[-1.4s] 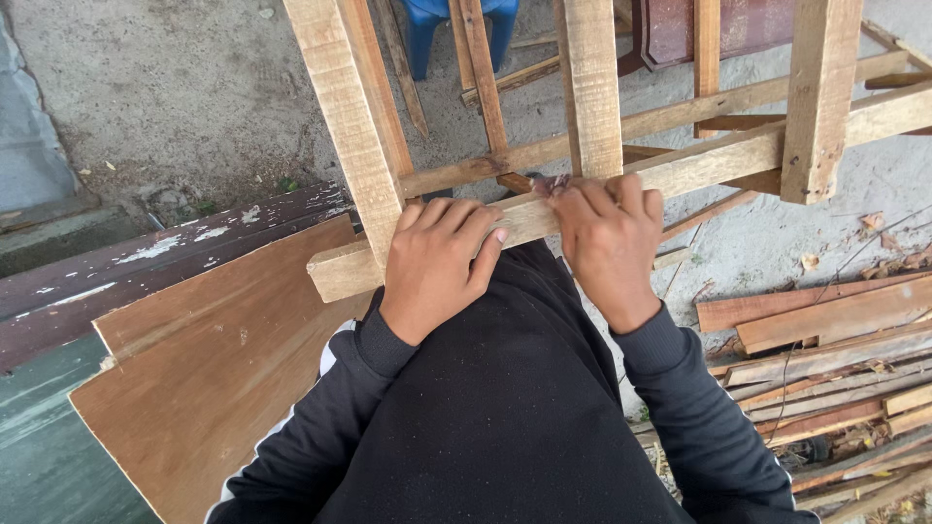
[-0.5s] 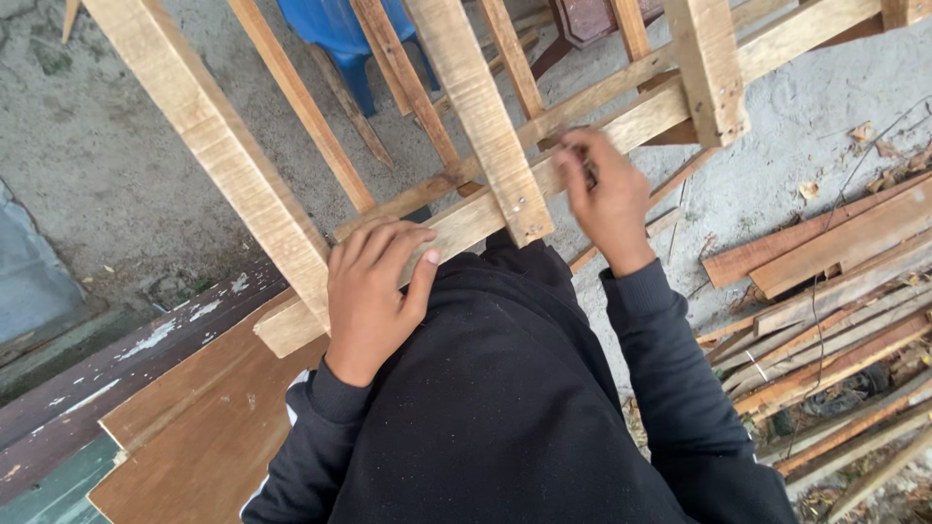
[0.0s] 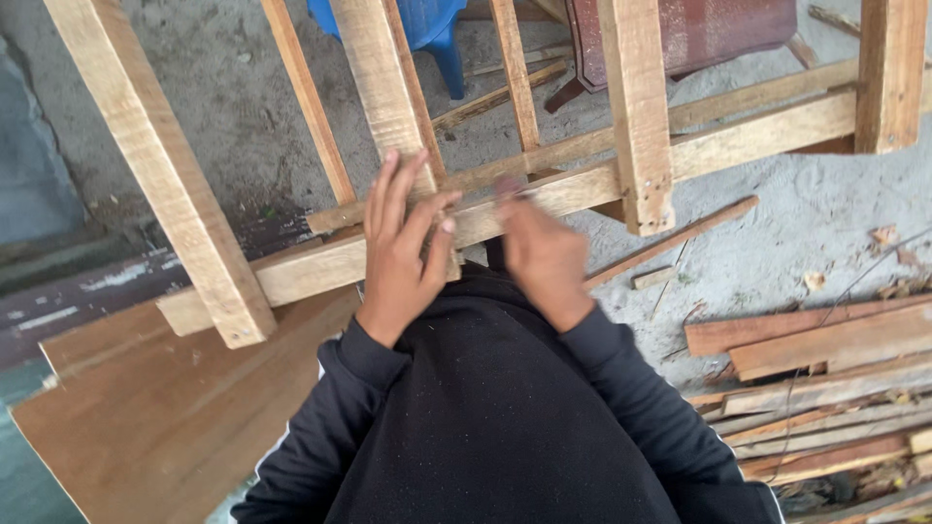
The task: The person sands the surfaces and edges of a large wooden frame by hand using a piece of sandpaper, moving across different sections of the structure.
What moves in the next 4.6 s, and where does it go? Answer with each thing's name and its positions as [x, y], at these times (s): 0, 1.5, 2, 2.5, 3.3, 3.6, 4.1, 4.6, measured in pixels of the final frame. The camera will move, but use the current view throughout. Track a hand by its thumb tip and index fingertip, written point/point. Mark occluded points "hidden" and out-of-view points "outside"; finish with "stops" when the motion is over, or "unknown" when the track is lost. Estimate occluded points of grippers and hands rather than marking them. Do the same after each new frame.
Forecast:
folded maroon sandpaper: [508, 189] [491, 191] [502, 179] [660, 108] [765, 101] [714, 121] [810, 85] outside
left hand: [448, 215]/[457, 196] [451, 201]/[467, 196] [446, 203]/[465, 197] [585, 181]/[582, 154] [684, 138]/[706, 94] [683, 137]/[694, 84] [779, 128]/[765, 90] [780, 125]/[767, 107]
right hand: [518, 209]/[513, 206] [517, 203]/[514, 209] [498, 206]/[502, 206] [652, 139]/[656, 124] [760, 119]/[758, 118] [710, 146]/[708, 141] [815, 113]/[803, 102] outside

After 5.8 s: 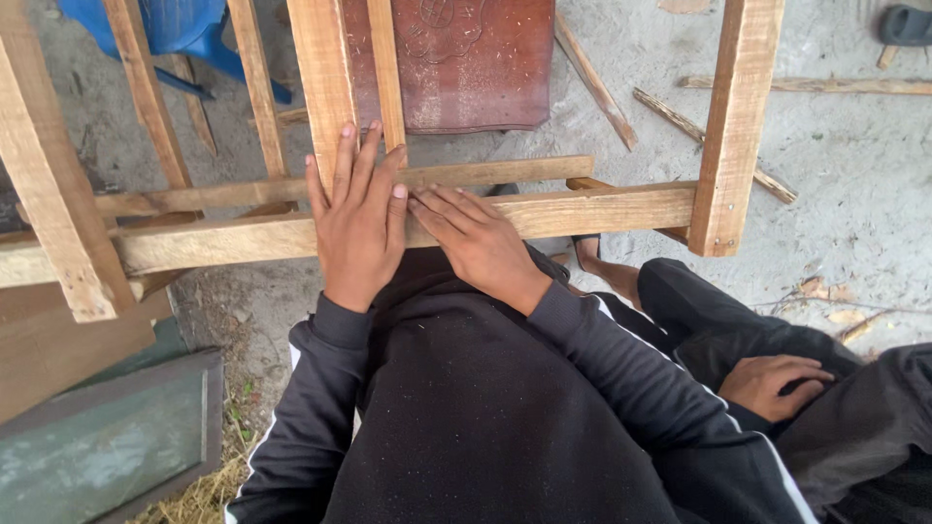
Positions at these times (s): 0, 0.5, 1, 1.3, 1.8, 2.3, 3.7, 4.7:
left hand: [400, 184]/[400, 147] [397, 189]/[398, 155] [410, 185]/[411, 154] [410, 183]/[409, 153] [404, 179]/[405, 147] [392, 184]/[402, 159] [383, 202]/[400, 183] [383, 202]/[400, 182]
right hand: [438, 235]/[418, 202] [448, 219]/[466, 165] [477, 214]/[491, 173] [564, 195]/[569, 167] [573, 187]/[573, 172] [532, 186]/[537, 179] [511, 190]/[521, 176] [472, 200]/[479, 187]

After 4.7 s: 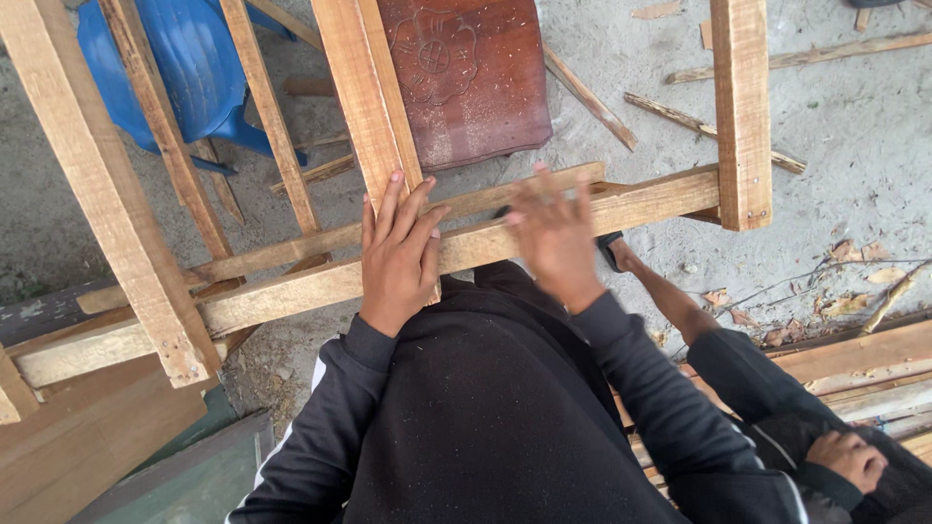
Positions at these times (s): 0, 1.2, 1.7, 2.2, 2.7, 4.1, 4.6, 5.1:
folded maroon sandpaper: hidden [629, 179] [556, 192] [556, 196] [545, 202] [468, 217] [501, 211] [571, 195]
right hand: [510, 216]/[512, 204] [610, 179]/[634, 184] [546, 200]/[582, 223] [558, 149]/[546, 182] [537, 188]/[547, 186] [482, 226]/[502, 247] [505, 222]/[514, 227] [581, 203]/[591, 211]

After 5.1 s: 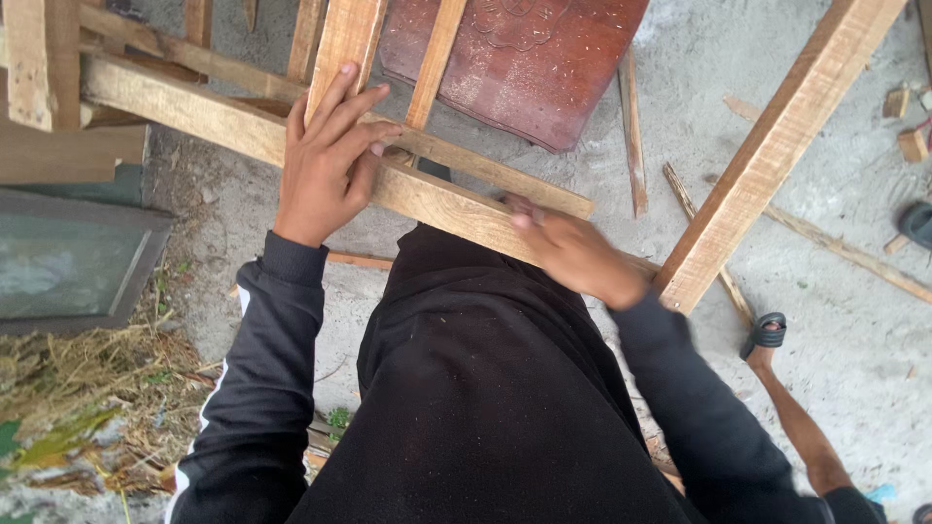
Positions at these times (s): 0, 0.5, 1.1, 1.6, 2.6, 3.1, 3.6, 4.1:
folded maroon sandpaper: [520, 207] [575, 230] [586, 236] [489, 197] [456, 184] [555, 222] [383, 161] [404, 160]
left hand: [374, 145]/[397, 138] [368, 144]/[392, 135] [355, 141]/[389, 130] [349, 147]/[383, 130] [351, 141]/[382, 121] [344, 139]/[386, 95] [352, 137]/[384, 87] [359, 128]/[383, 104]
right hand: [519, 218]/[531, 234] [571, 243]/[568, 227] [578, 250]/[589, 265] [487, 217]/[517, 249] [450, 194]/[467, 210] [546, 231]/[547, 216] [380, 178]/[378, 162] [402, 172]/[404, 160]

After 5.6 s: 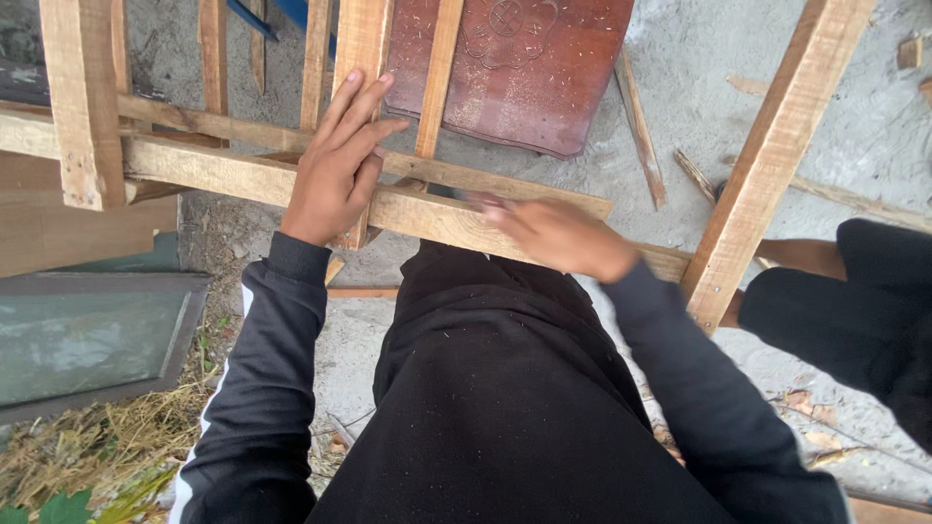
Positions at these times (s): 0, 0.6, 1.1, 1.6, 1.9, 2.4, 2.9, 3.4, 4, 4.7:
folded maroon sandpaper: [488, 202] [426, 198] [444, 192] [524, 209] [513, 204] [505, 200] [508, 200] [563, 213] [504, 199] [408, 180]
left hand: [373, 149]/[405, 128] [367, 159]/[394, 126] [365, 153]/[395, 121] [365, 149]/[395, 117] [369, 154]/[398, 119] [371, 147]/[400, 119] [365, 145]/[395, 116] [368, 146]/[395, 118] [367, 142]/[394, 116] [285, 151]/[291, 161]
right hand: [494, 221]/[498, 227] [419, 221]/[418, 195] [440, 198]/[460, 219] [529, 203]/[540, 227] [515, 199]/[522, 220] [501, 200]/[533, 238] [507, 198]/[509, 212] [568, 212]/[586, 238] [502, 191]/[500, 197] [418, 185]/[433, 211]

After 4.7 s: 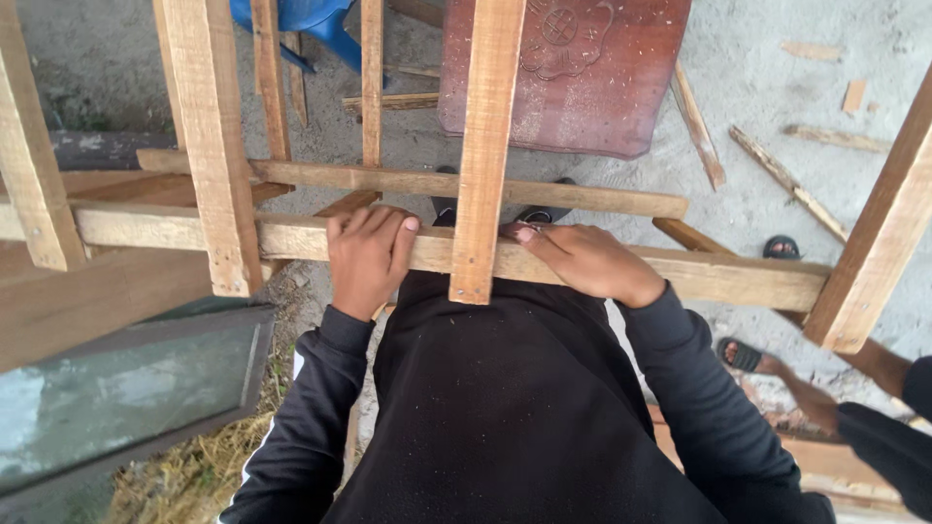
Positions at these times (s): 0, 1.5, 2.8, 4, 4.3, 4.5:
folded maroon sandpaper: [520, 229] [349, 222] [363, 224] [390, 275] [379, 265] [427, 267]
left hand: [409, 222]/[408, 227] [232, 159]/[217, 97] [243, 153]/[269, 145] [244, 165]/[267, 157] [235, 170]/[261, 162] [234, 165]/[259, 159]
right hand: [538, 236]/[543, 254] [335, 230]/[357, 234] [351, 252]/[365, 222] [383, 272]/[366, 269] [356, 263]/[346, 265] [391, 263]/[378, 270]

